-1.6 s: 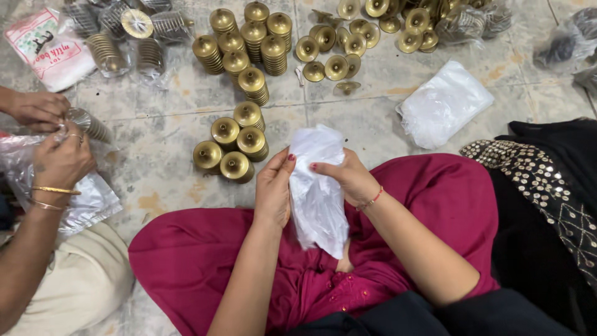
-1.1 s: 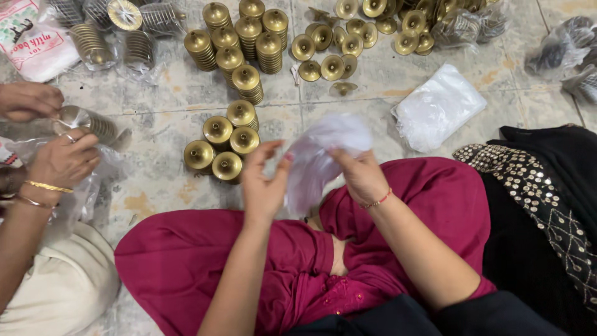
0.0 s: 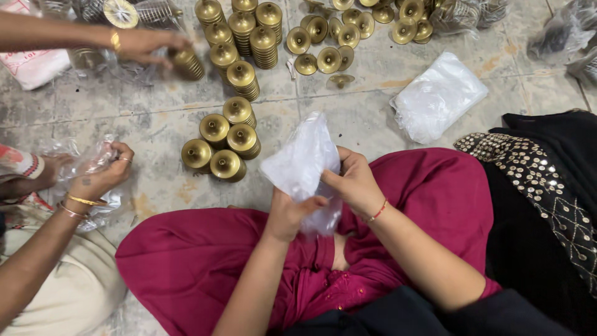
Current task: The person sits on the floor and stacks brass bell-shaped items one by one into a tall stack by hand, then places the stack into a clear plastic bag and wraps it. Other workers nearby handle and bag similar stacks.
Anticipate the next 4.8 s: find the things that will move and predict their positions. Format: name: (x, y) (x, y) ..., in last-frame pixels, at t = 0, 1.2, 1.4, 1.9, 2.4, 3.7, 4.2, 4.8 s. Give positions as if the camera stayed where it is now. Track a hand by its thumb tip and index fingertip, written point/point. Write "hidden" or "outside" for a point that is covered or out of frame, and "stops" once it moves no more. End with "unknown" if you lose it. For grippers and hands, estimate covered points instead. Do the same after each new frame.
bunch of clear plastic bags: (308, 170) (311, 214) (279, 214) (295, 210) (320, 221) (320, 218) (318, 237) (318, 256)
stack of brass bells: (243, 140) (243, 140) (245, 139) (312, 146) (319, 146) stops
single clear plastic bag: hidden hidden hidden hidden hidden hidden (327, 197) (329, 216)
left hand: (314, 188)/(300, 153) (300, 192)/(306, 196) (251, 188)/(256, 187) (277, 184)/(271, 173) (309, 179)/(299, 169) (309, 166)/(303, 158) (308, 162)/(315, 175) (308, 194)/(304, 195)
right hand: (318, 171)/(314, 157) (282, 151)/(294, 166) (260, 159)/(245, 134) (321, 162)/(311, 143) (327, 163)/(323, 161) (338, 156)/(334, 158) (342, 154)/(341, 171) (337, 190)/(350, 188)

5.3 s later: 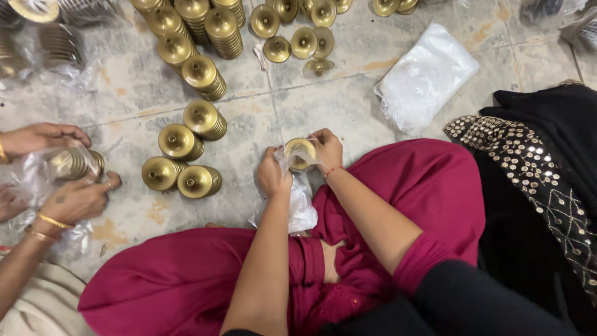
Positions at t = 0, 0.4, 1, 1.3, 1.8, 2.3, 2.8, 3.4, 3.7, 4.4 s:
bunch of clear plastic bags: (298, 205) (295, 204) (274, 219) (263, 192) (251, 202) (291, 239) (306, 251) (293, 282) (291, 284) (290, 297)
stack of brass bells: (299, 154) (296, 157) (329, 204) (321, 222) (297, 118) (322, 233) (319, 215) (339, 274) (346, 279) (349, 283)
single clear plastic bag: (300, 161) (298, 158) (305, 148) (306, 163) (283, 59) (315, 182) (315, 186) (331, 232) (336, 244) (332, 233)
left hand: (280, 160)/(279, 155) (285, 143)/(284, 137) (292, 163)/(274, 155) (271, 150)/(275, 137) (254, 138)/(257, 134) (288, 162)/(306, 173) (320, 199)/(318, 194) (306, 233)/(321, 226) (316, 237)/(328, 235) (310, 232)/(309, 222)
right hand: (309, 136)/(311, 139) (318, 135)/(308, 141) (330, 157)/(340, 141) (324, 132)/(324, 126) (326, 98)/(320, 100) (324, 157)/(325, 152) (324, 195)/(323, 192) (330, 210)/(305, 205) (320, 216)/(315, 214) (326, 251)/(321, 223)

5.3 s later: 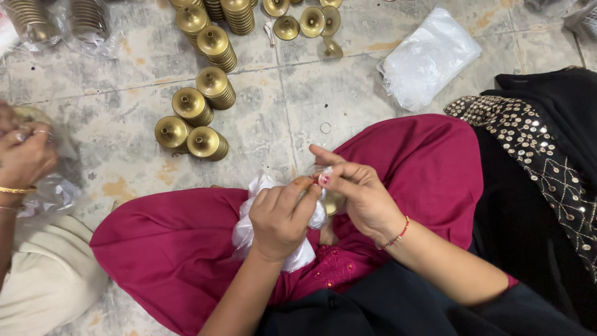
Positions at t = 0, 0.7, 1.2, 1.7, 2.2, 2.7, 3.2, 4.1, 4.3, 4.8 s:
bunch of clear plastic bags: (294, 238) (284, 258) (292, 268) (282, 264) (273, 270) (275, 266) (283, 257) (297, 224) (298, 213) (259, 217)
stack of brass bells: (333, 200) (328, 217) (328, 224) (324, 224) (315, 222) (319, 212) (324, 216) hidden hidden hidden
single clear plastic bag: (330, 194) (329, 217) (328, 222) (325, 224) (315, 220) (318, 210) (323, 212) hidden hidden hidden
left hand: (312, 192)/(315, 185) (299, 183)/(306, 191) (319, 207)/(318, 201) (312, 208)/(319, 206) (299, 211)/(298, 205) (297, 209)/(301, 197) (304, 202)/(303, 197) (280, 166)/(286, 160) (247, 160)/(258, 144) (210, 190)/(200, 176)
right hand: (328, 177)/(321, 180) (323, 194)/(325, 194) (318, 198)/(317, 199) (323, 198)/(311, 192) (317, 219)/(314, 208) (312, 215)/(305, 200) (317, 194)/(315, 199) (373, 146)/(367, 117) (299, 195)/(291, 190) (233, 162)/(217, 138)

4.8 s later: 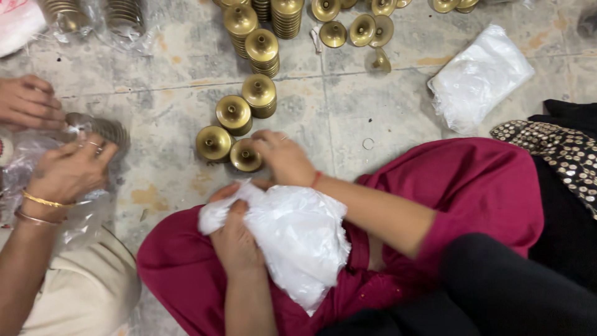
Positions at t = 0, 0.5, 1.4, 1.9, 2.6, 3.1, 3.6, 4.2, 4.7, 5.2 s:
bunch of clear plastic bags: (294, 233) (311, 229) (354, 247) (354, 241) (350, 256) (335, 239) (327, 195) (311, 208) (300, 225) (328, 248)
stack of brass bells: (246, 155) (343, 131) (353, 134) (353, 134) (353, 134) (353, 134) (353, 134) (389, 221) (394, 173) (385, 214)
single clear plastic bag: hidden hidden hidden hidden (357, 192) (365, 214) (330, 159) (387, 219) (390, 179) (382, 214)
left hand: (243, 202)/(234, 187) (280, 179)/(270, 153) (335, 180)/(322, 174) (333, 182)/(324, 170) (327, 169)/(337, 181) (323, 177)/(315, 180) (309, 144)/(309, 139) (337, 172)/(340, 169) (354, 176)/(344, 134) (369, 216)/(367, 185)
right hand: (262, 171)/(249, 145) (344, 151)/(345, 117) (358, 166)/(352, 158) (359, 166)/(351, 160) (381, 153)/(371, 167) (360, 162)/(371, 167) (345, 129)/(344, 134) (407, 178)/(390, 180) (385, 149)/(387, 148) (403, 222)/(399, 218)

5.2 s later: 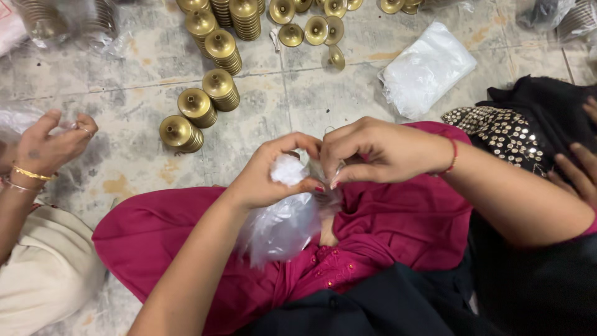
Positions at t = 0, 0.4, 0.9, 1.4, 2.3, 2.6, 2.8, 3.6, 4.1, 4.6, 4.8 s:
bunch of clear plastic bags: (280, 222) (190, 194) (248, 217) (238, 213) (299, 246) (299, 250) (297, 251) (295, 260) (294, 241) (251, 230) (242, 225)
stack of brass bells: (324, 182) (301, 157) (301, 153) (287, 77) (313, 167) (311, 179) (315, 187) (314, 189) (309, 190) (315, 197) (319, 182)
single clear plastic bag: (325, 185) (308, 155) (302, 148) (291, 75) (313, 169) (311, 179) (314, 187) (315, 191) (310, 193) (313, 193) (317, 183)
left hand: (318, 191)/(315, 162) (261, 167)/(271, 163) (274, 134)/(269, 129) (248, 137)/(258, 130) (313, 189)/(314, 172) (303, 191)/(312, 178) (303, 196)/(315, 184) (303, 198)/(302, 189) (299, 200)/(300, 191) (306, 203)/(305, 198) (301, 201)/(301, 193)
right hand: (338, 186)/(335, 185) (342, 152)/(326, 124) (314, 122)/(316, 113) (319, 117)/(317, 122) (319, 178)/(319, 178) (330, 176)/(317, 164) (319, 180)/(309, 175) (310, 200)/(308, 197) (319, 209)/(315, 202) (315, 192)/(310, 192) (328, 169)/(326, 172)

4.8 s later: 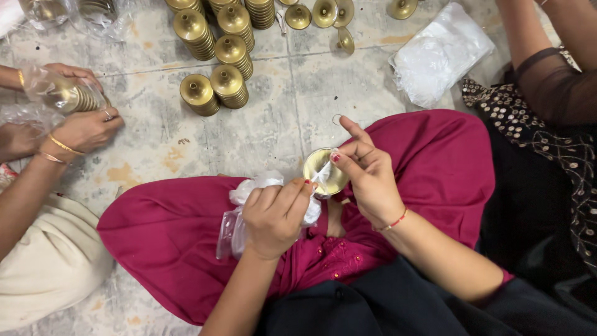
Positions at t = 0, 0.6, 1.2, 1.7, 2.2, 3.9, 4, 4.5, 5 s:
bunch of clear plastic bags: (247, 215) (297, 251) (298, 261) (297, 270) (297, 249) (289, 233) (293, 232) (268, 198) (264, 174)
stack of brass bells: (326, 172) (318, 209) (319, 212) (316, 206) (313, 197) hidden hidden hidden hidden
stack of brass bells: (229, 86) (229, 86) (229, 86) (229, 86) (229, 86) (229, 86) (229, 86) (229, 86) (202, 67)
single clear plastic bag: (324, 173) (316, 206) (319, 213) (315, 207) (314, 201) hidden hidden hidden hidden
left hand: (308, 191)/(308, 184) (300, 187)/(306, 186) (309, 206)/(314, 198) (300, 201)/(297, 195) (294, 205)/(295, 194) (270, 179)/(265, 171) (274, 177)/(270, 167) (215, 149)/(214, 130) (218, 143)/(208, 131)
right hand: (335, 159)/(333, 162) (320, 184)/(317, 185) (316, 197)/(303, 187) (315, 203)/(311, 198) (313, 213)/(309, 206) unknown

